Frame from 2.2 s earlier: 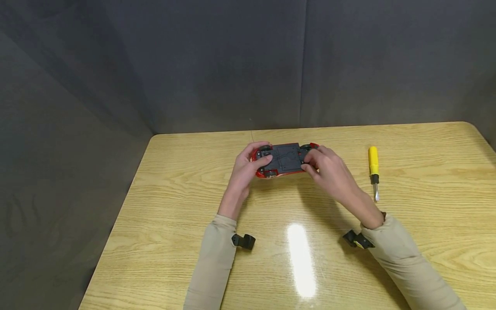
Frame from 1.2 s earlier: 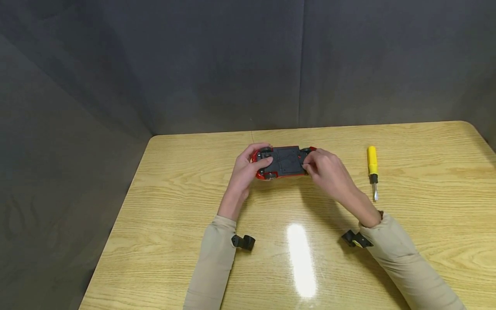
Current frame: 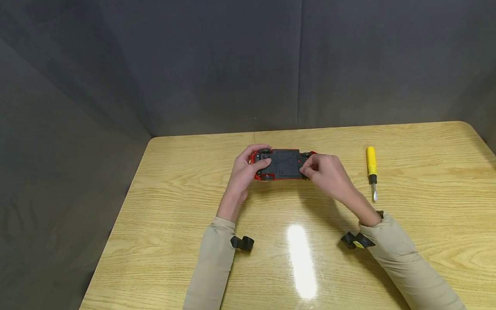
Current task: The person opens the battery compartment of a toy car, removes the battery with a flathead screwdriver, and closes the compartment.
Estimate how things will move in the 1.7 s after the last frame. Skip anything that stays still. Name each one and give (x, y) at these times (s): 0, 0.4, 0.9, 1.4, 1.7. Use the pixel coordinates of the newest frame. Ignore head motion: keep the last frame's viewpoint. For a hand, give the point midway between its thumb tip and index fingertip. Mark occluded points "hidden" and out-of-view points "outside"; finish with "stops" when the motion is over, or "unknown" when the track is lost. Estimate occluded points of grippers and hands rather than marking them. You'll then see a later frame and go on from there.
right hand: (302, 169) (302, 168) (300, 162) (296, 150) (288, 149)

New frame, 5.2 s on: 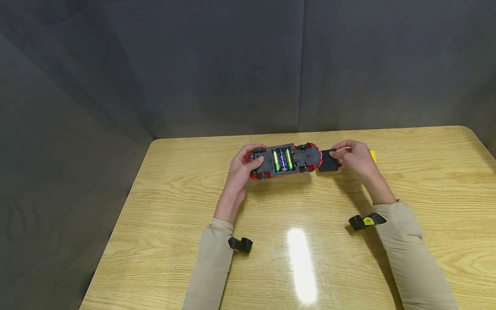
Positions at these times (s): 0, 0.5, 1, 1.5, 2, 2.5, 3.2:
yellow-handled screwdriver: (374, 157) (374, 157) (374, 157) (374, 157) (374, 157) (374, 157) (376, 171)
right hand: (327, 151) (326, 156) (329, 161) (331, 160) (357, 146) (366, 151) (366, 158)

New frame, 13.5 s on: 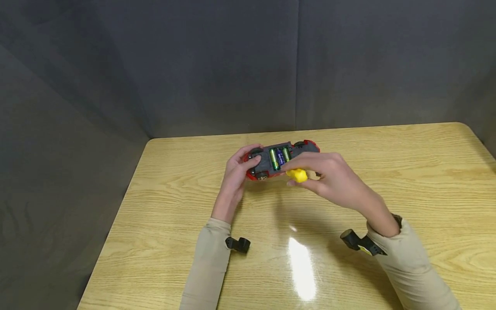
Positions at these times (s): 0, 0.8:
yellow-handled screwdriver: (296, 174) (314, 145)
right hand: (286, 177) (305, 146)

